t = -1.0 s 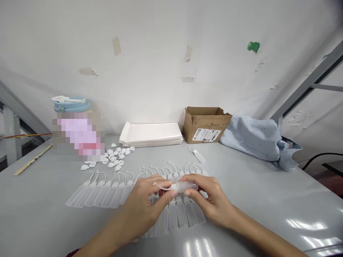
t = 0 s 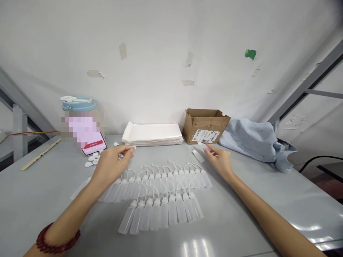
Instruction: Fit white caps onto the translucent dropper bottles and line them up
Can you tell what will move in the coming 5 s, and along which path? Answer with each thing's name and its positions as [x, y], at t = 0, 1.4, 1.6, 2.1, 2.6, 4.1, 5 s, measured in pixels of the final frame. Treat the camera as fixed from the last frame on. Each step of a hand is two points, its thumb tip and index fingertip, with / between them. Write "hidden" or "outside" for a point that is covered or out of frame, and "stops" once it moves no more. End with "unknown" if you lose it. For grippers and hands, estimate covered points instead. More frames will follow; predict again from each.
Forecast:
translucent dropper bottle: [206, 178] [206, 178] [206, 178] [206, 178] [208, 174] [185, 185] [185, 185]
small white cap: hidden [117, 165] [119, 165] [121, 159] [125, 155] [177, 185] [178, 185]
left hand: [131, 150]/[134, 151] [118, 164]/[115, 167] [120, 164]/[116, 168] [123, 158]/[119, 162] [127, 157]/[124, 160] [178, 187]/[179, 187] [177, 186]/[180, 185]
right hand: [205, 148]/[204, 145] [206, 154]/[206, 153] [206, 159]/[205, 160] [209, 189]/[200, 171] [211, 184]/[203, 168] [186, 188]/[175, 179] [185, 190]/[175, 180]

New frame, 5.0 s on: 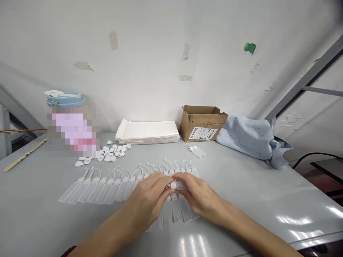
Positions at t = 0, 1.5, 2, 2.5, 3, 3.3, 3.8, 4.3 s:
translucent dropper bottle: [181, 185] [181, 183] [180, 184] [182, 170] [199, 150] [200, 148] [199, 146] [202, 147]
small white cap: [173, 185] [172, 185] [170, 184] [175, 167] [193, 148] [193, 148] hidden hidden
left hand: [172, 187]/[176, 185] [169, 190]/[173, 192] [170, 184]/[172, 190] [163, 178]/[167, 171] [115, 149]/[115, 145] [114, 149]/[113, 148] [113, 151]/[115, 149] [123, 153]/[122, 153]
right hand: [181, 190]/[170, 179] [182, 181]/[179, 189] [180, 187]/[173, 187] [184, 179]/[178, 171] [193, 156]/[193, 149] [195, 156]/[197, 150] [196, 151]/[197, 149] [197, 158]/[199, 158]

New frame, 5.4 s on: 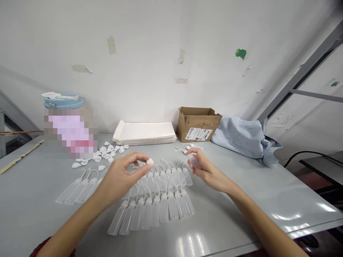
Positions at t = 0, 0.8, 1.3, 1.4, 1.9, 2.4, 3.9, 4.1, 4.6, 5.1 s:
translucent dropper bottle: [193, 161] [175, 181] [176, 182] [177, 183] [177, 185] [178, 187] [183, 191] [182, 187] [180, 185] [176, 188]
small white cap: [150, 162] [168, 181] [169, 182] [170, 182] [169, 185] [170, 186] [175, 192] [172, 188] [170, 183] [169, 190]
left hand: [150, 164]/[148, 163] [168, 183]/[170, 184] [166, 183]/[171, 184] [167, 184]/[172, 184] [167, 184]/[175, 189] [166, 188]/[174, 191] [165, 196]/[176, 198] [170, 191]/[173, 189] [171, 186]/[170, 193] [169, 193]/[158, 208]
right hand: [196, 171]/[186, 156] [179, 185]/[168, 176] [174, 187]/[169, 180] [174, 187]/[169, 182] [172, 183]/[170, 185] [172, 185]/[171, 186] [175, 195]/[179, 187] [173, 197]/[180, 186] [175, 191]/[180, 185] [176, 192]/[171, 191]

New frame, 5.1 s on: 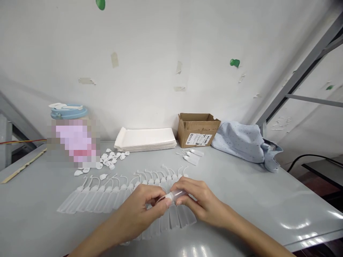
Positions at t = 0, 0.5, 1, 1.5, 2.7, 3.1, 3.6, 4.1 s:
translucent dropper bottle: [177, 195] [176, 196] [181, 189] [200, 148] [196, 157] hidden hidden hidden
translucent dropper bottle: [185, 176] [185, 176] [185, 176] [185, 176] [185, 176] [185, 176] [200, 162] [189, 172]
small white cap: [169, 197] [168, 199] [172, 190] [196, 144] [190, 154] hidden hidden hidden
small white cap: [103, 176] [103, 176] [103, 176] [103, 176] [123, 165] [128, 167] [129, 163] [164, 181]
left hand: [170, 200]/[159, 216] [165, 203]/[164, 211] [165, 192]/[170, 193] [99, 170]/[101, 174] [125, 165]/[125, 160] [132, 167]/[131, 162] [133, 165]/[132, 158] [168, 180]/[168, 176]
right hand: [177, 199]/[171, 198] [174, 200]/[168, 200] [178, 185]/[173, 189] [201, 151]/[200, 144] [195, 159]/[191, 161] [194, 200]/[184, 171] [199, 172]/[191, 155] [181, 170]/[187, 179]

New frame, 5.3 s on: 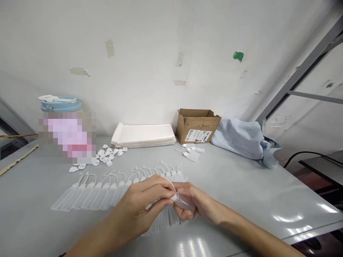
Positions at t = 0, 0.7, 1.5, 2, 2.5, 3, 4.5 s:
translucent dropper bottle: [184, 202] [185, 197] [177, 196] [178, 192] [178, 186] [178, 191] [196, 152]
small white cap: [174, 197] [176, 196] [172, 194] [168, 190] [168, 188] [167, 192] [189, 150]
left hand: [169, 197]/[178, 202] [168, 197]/[176, 199] [172, 190]/[169, 199] [169, 192]/[168, 197] [169, 189]/[169, 196] [166, 185]/[163, 201] [109, 163]/[111, 164]
right hand: [175, 189]/[173, 202] [172, 204]/[171, 203] [172, 204]/[177, 206] [173, 199]/[171, 190] [176, 187]/[172, 191] [172, 190]/[171, 200] [192, 152]/[192, 150]

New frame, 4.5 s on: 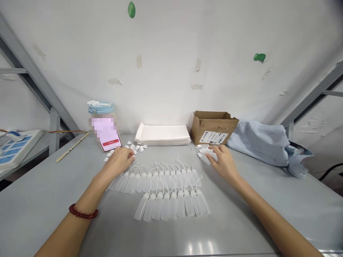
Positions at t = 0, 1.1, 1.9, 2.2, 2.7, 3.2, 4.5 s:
translucent dropper bottle: [204, 203] [204, 203] [208, 179] [204, 175] [198, 187] [197, 190] [197, 193]
small white cap: hidden [137, 154] [151, 152] [183, 176] [185, 180] [187, 185] [189, 192]
left hand: [134, 156]/[134, 158] [139, 154]/[136, 156] [154, 155]/[150, 155] [185, 175]/[183, 177] [186, 181]/[187, 183] [188, 185]/[191, 187] [190, 196]/[186, 199]
right hand: [207, 153]/[207, 150] [206, 226]/[204, 199] [206, 194]/[201, 168] [202, 171]/[195, 167] [193, 181]/[193, 186] [189, 177]/[191, 193] [194, 196]/[203, 202]

